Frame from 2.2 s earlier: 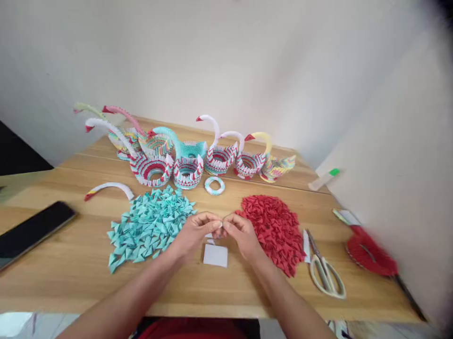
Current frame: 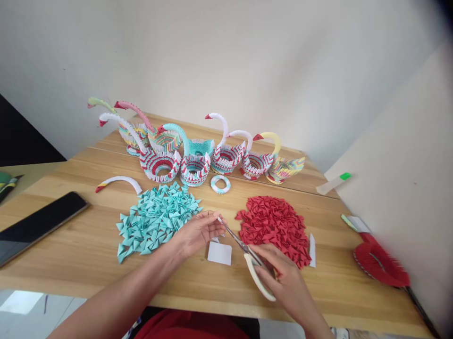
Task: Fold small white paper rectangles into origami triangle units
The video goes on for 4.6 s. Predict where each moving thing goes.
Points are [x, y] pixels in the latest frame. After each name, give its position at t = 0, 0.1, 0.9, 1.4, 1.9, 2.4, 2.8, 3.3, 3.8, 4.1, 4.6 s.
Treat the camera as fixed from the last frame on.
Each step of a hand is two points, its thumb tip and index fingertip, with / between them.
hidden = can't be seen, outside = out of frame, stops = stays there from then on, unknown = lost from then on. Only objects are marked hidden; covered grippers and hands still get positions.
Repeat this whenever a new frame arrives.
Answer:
cream-handled scissors: [250, 257] [250, 257] [249, 256] [244, 252] [247, 254] [245, 254] [242, 253] [235, 248] [341, 257] [342, 262] [342, 262]
right hand: [257, 264]/[248, 248] [256, 264]/[247, 248] [255, 262]/[246, 248] [253, 259]/[245, 243] [251, 260]/[243, 249] [251, 261]/[244, 247] [248, 258]/[241, 247] [242, 258]/[236, 243] [337, 255]/[341, 256] [289, 242]/[285, 232] [229, 225]/[223, 227]

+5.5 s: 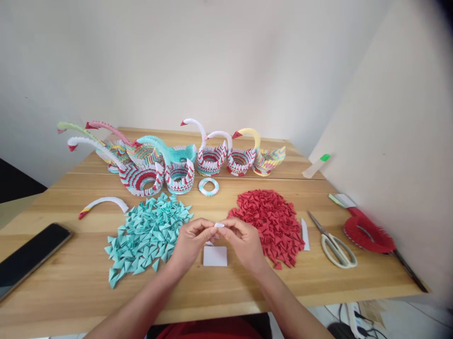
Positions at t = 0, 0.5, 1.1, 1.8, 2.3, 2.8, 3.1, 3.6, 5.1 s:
folded white paper triangle: [219, 225] [219, 227] [219, 228] [206, 225] hidden hidden hidden hidden hidden
small white paper rectangle: [215, 255] [215, 255] [215, 255] [215, 255] [215, 255] [215, 255] [215, 255] [214, 256] [215, 219]
left hand: [219, 229]/[217, 231] [217, 229]/[217, 233] [219, 231]/[219, 235] [199, 223]/[201, 228] [201, 223]/[203, 227] [202, 224]/[202, 230] [203, 224]/[204, 228] [211, 229]/[214, 228] [213, 224]/[213, 221]

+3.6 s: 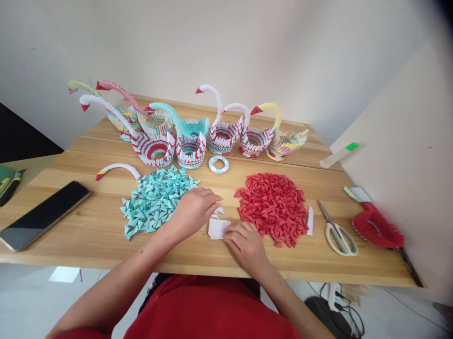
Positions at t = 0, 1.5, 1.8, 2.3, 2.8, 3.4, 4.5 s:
small white paper rectangle: [219, 228] [224, 195] [222, 195] [223, 197] [220, 196] [219, 195] [220, 190]
left hand: [220, 203]/[222, 203] [222, 199]/[223, 196] [220, 196]/[222, 198] [220, 196]/[222, 201] [223, 200]/[221, 204] [222, 196]/[216, 206] [217, 188]/[213, 196]
right hand: [227, 236]/[224, 239] [227, 197]/[228, 187] [229, 195]/[226, 192] [229, 194]/[227, 196] [231, 195]/[229, 198] [229, 195]/[228, 197] [228, 196]/[226, 188]

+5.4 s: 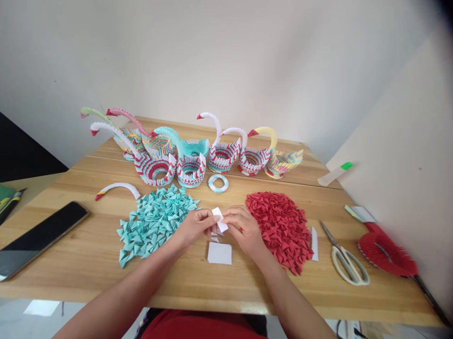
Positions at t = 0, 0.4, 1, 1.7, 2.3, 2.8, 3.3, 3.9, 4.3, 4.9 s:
left hand: [221, 217]/[216, 227] [219, 222]/[219, 229] [221, 224]/[221, 231] [221, 224]/[219, 230] [224, 222]/[223, 227] [220, 216]/[220, 221] [220, 216]/[220, 220] [224, 220]/[224, 224] stops
right hand: [227, 221]/[221, 222] [227, 220]/[226, 221] [226, 220]/[224, 212] [225, 221]/[224, 222] [229, 220]/[228, 218] [230, 221]/[225, 221] [231, 220]/[227, 220] [228, 220]/[225, 217] [229, 219]/[226, 221] [228, 219]/[225, 221]

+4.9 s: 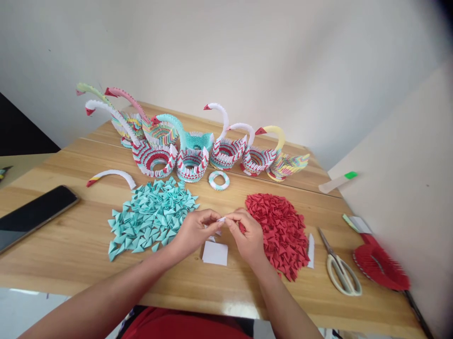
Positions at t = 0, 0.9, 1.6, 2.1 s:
left hand: [225, 224]/[223, 226] [222, 225]/[222, 230] [227, 229]/[222, 236] [227, 229]/[221, 240]
right hand: [228, 220]/[225, 222] [227, 222]/[225, 224] [232, 223]/[229, 227] [232, 222]/[231, 228]

